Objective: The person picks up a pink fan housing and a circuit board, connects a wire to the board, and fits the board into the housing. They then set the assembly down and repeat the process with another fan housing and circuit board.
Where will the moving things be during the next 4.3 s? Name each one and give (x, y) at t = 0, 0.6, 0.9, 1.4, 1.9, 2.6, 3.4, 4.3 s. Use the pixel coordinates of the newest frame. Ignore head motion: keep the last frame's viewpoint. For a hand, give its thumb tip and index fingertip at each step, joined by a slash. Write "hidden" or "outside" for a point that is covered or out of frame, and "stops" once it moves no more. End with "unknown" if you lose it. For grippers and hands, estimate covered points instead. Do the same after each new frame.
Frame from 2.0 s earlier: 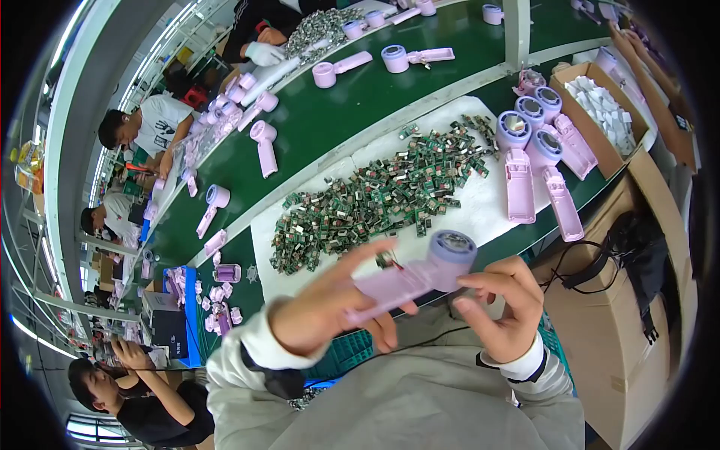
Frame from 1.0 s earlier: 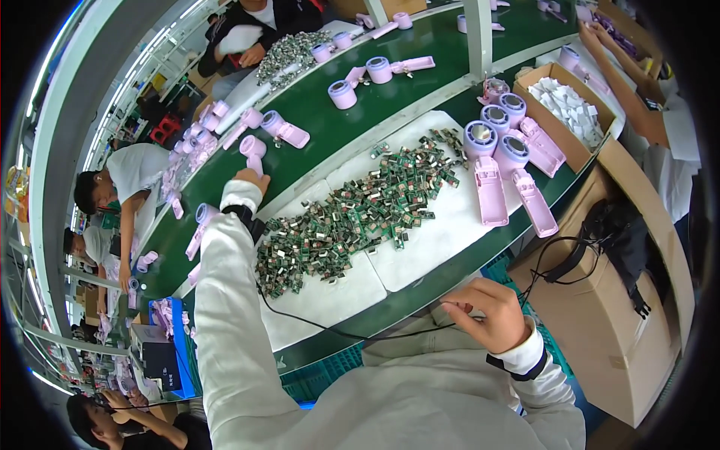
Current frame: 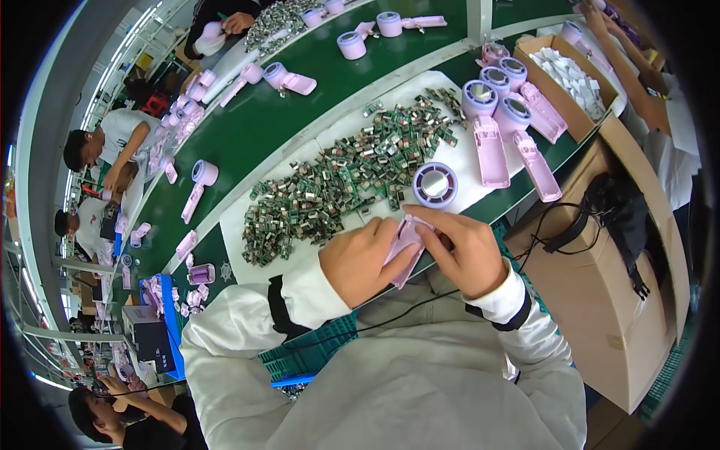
pink fan housing: (416, 223) (422, 247) (426, 244) (432, 247) (425, 252) (420, 261) (425, 267) (424, 273)
small green circuit board: hidden hidden hidden hidden (373, 252) (387, 246) (394, 260) (402, 267)
left hand: (402, 248)/(393, 238) (395, 255)/(388, 249) (375, 220)/(372, 208) (358, 193)/(365, 171) (361, 261)/(371, 240) (378, 254)/(375, 235) (385, 274)/(388, 245) (388, 280)/(392, 259)
right hand: (427, 233)/(414, 208) (415, 251)/(413, 239) (412, 249)/(412, 242) (417, 254)/(414, 245) (408, 267)/(406, 258) (408, 272)/(407, 261) (413, 276)/(411, 266) (412, 279)/(412, 270)

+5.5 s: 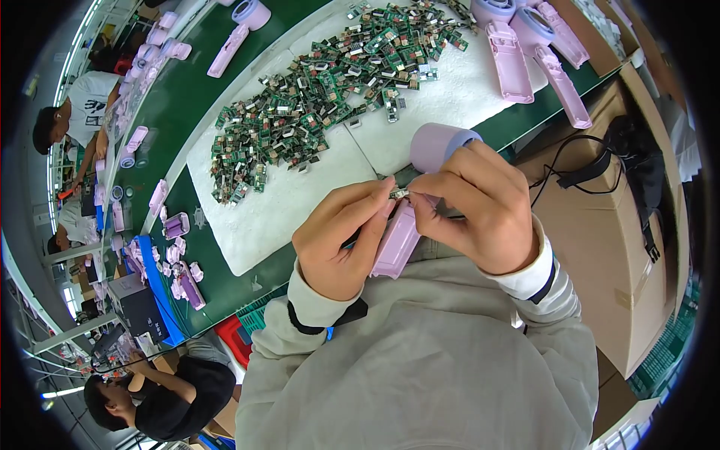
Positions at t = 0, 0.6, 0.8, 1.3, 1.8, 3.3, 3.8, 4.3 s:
pink fan housing: (414, 205) (432, 210) (437, 202) (405, 210) (190, 43) (225, 5) stops
pink fan housing: (238, 36) (238, 36) (238, 36) (238, 36) (238, 36) (414, 135) (421, 167) (424, 172)
small green circuit board: (398, 193) (409, 201) (410, 193) (369, 200) (164, 51) (213, 25) stops
left hand: (380, 209)/(388, 184) (390, 214)/(392, 190) (388, 213)/(392, 189) (394, 234)/(391, 181) (190, 70)/(194, 48) (377, 154)/(358, 142) (396, 183)/(376, 172) (375, 178)/(371, 166)
right hand: (431, 200)/(425, 190) (431, 206)/(429, 194) (422, 211)/(420, 197) (412, 217)/(415, 201) (441, 164)/(465, 175) (432, 161)/(424, 137) (420, 172)/(406, 140) (415, 179)/(406, 158)

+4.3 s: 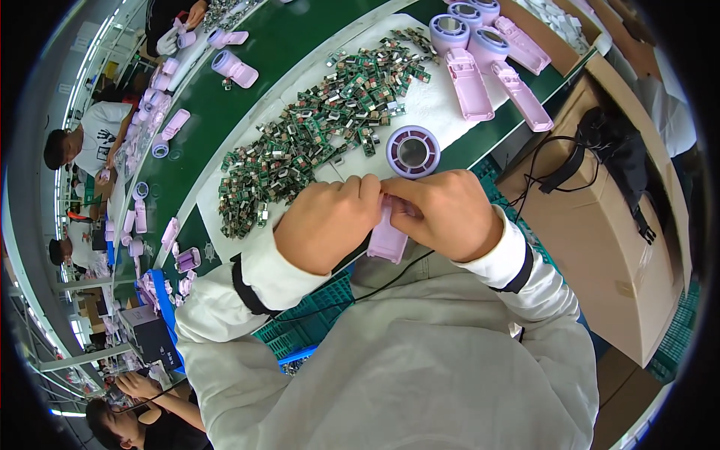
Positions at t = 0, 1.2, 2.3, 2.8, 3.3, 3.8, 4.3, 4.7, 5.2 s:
pink fan housing: (399, 197) (406, 188) (405, 199) (398, 208) (402, 203) (409, 201) (416, 202) (415, 199) (406, 221)
small green circuit board: hidden (356, 199) (375, 220) (390, 214) (386, 207) (389, 206) (404, 211) (413, 212) (399, 241)
left hand: (362, 209)/(357, 198) (349, 205)/(349, 183) (366, 224)/(369, 198) (368, 224)/(373, 197) (369, 213)/(370, 189) (373, 216)/(376, 192) (380, 222)/(382, 197) (380, 226)/(384, 198) (386, 274)/(360, 182)
right hand: (397, 206)/(387, 188) (397, 203)/(393, 192) (400, 220)/(393, 207) (391, 222)/(390, 209) (404, 226)/(384, 215) (409, 223)/(392, 213) (411, 207)/(401, 199) (406, 218)/(402, 207) (407, 221)/(401, 207)

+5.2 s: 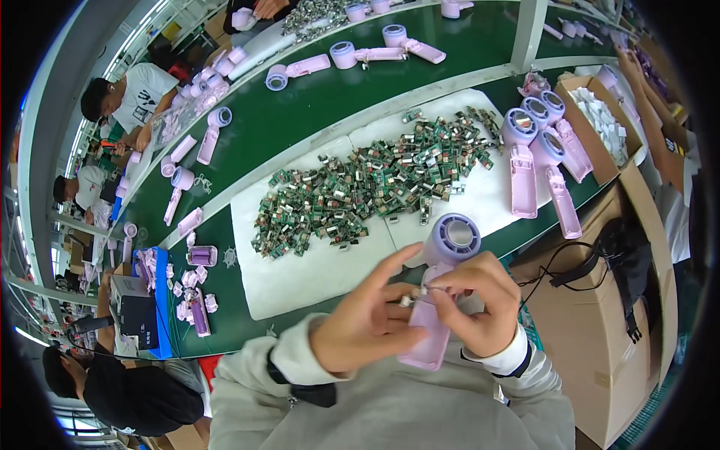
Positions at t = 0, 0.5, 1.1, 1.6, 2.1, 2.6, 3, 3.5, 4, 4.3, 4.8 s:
pink fan housing: (438, 290) (244, 103) (318, 79) (318, 79) (318, 79) (318, 79) (318, 79) (318, 79) hidden hidden hidden
pink fan housing: (296, 71) (296, 71) (315, 59) (309, 29) (443, 206) (486, 242) (450, 270) (421, 259) (429, 268) (433, 270) (435, 274)
small green circuit board: (409, 298) hidden hidden (291, 107) hidden hidden hidden hidden hidden hidden hidden
small green circuit board: hidden hidden hidden hidden hidden hidden (404, 104) (360, 221) (403, 298) (399, 294) (407, 269)
left hand: (414, 333)/(409, 245) (257, 98)/(265, 102) (302, 70)/(280, 60) (294, 40)/(281, 25) (424, 181)/(440, 134) (431, 92)/(429, 71) (399, 111)/(403, 98) (359, 237)/(365, 215) (394, 311)/(399, 288) (391, 307)/(395, 286) (396, 277)/(401, 253)
right hand: (442, 291)/(443, 280) (455, 227)/(456, 219) (453, 235)/(452, 225) (455, 230)/(456, 217) (476, 251)/(497, 196) (465, 284)/(501, 220) (454, 313)/(448, 258) (438, 297)/(424, 250) (426, 290)/(411, 262) (426, 285)/(417, 270) (424, 283)/(423, 271)

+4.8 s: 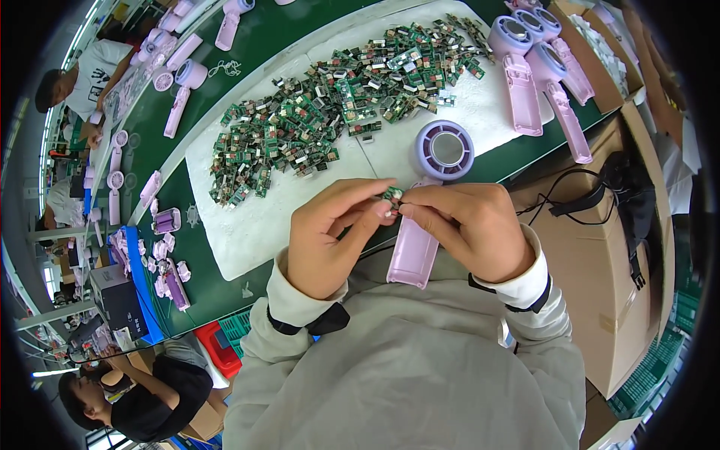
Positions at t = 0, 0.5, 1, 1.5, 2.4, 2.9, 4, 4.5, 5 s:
pink fan housing: (426, 202) (443, 223) (445, 203) (449, 194) (442, 204) (430, 206) (425, 224) (430, 223) (425, 203)
small green circuit board: (391, 198) (412, 226) (415, 204) (413, 192) (416, 210) (408, 216) (402, 230) (408, 230) (396, 206)
left hand: (378, 209)/(381, 180) (383, 227)/(398, 209) (387, 221)/(400, 200) (383, 213)/(392, 185) (392, 218)/(401, 194) (393, 222)/(408, 203) (395, 241)/(413, 217) (400, 244)/(416, 222) (405, 240)/(407, 198)
right hand: (413, 213)/(410, 199) (421, 229)/(419, 214) (427, 220)/(424, 203) (418, 227)/(404, 205) (432, 212)/(435, 200) (432, 221)/(435, 211) (436, 233)/(430, 218) (434, 235)/(432, 220) (425, 228)/(422, 213)

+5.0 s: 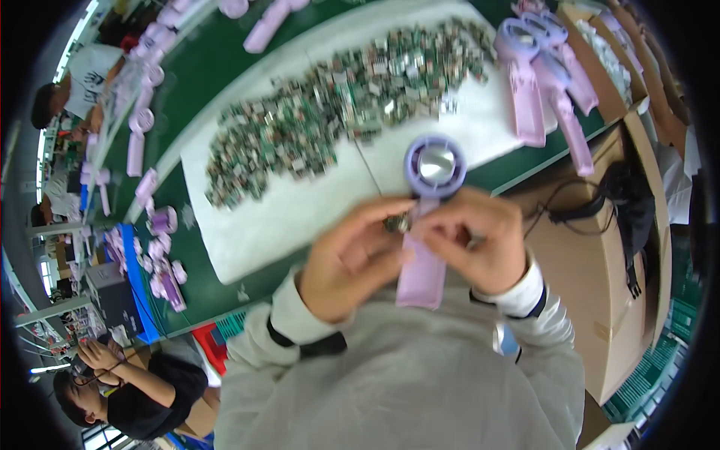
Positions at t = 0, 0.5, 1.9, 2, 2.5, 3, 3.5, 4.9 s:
pink fan housing: (428, 223) (222, 45) outside stops
pink fan housing: (273, 20) (273, 20) (431, 192) (427, 197) (445, 192) (444, 198) (450, 194) (441, 215)
small green circuit board: (397, 223) (195, 46) (230, 6) stops
small green circuit board: hidden hidden hidden hidden hidden hidden (366, 169) (391, 211)
left hand: (403, 248)/(407, 205) (218, 65)/(222, 46) (398, 197)/(381, 194) (398, 197)/(381, 196) (390, 216)/(373, 212) (354, 128)/(365, 110) (357, 181)/(376, 153) (375, 225)/(392, 194)
right hand: (424, 235)/(421, 221) (463, 180)/(462, 168) (420, 192)/(416, 167) (419, 197)/(416, 176) (423, 199)/(421, 187) (421, 201)/(418, 189) (422, 203)/(422, 192) (414, 224)/(412, 209)

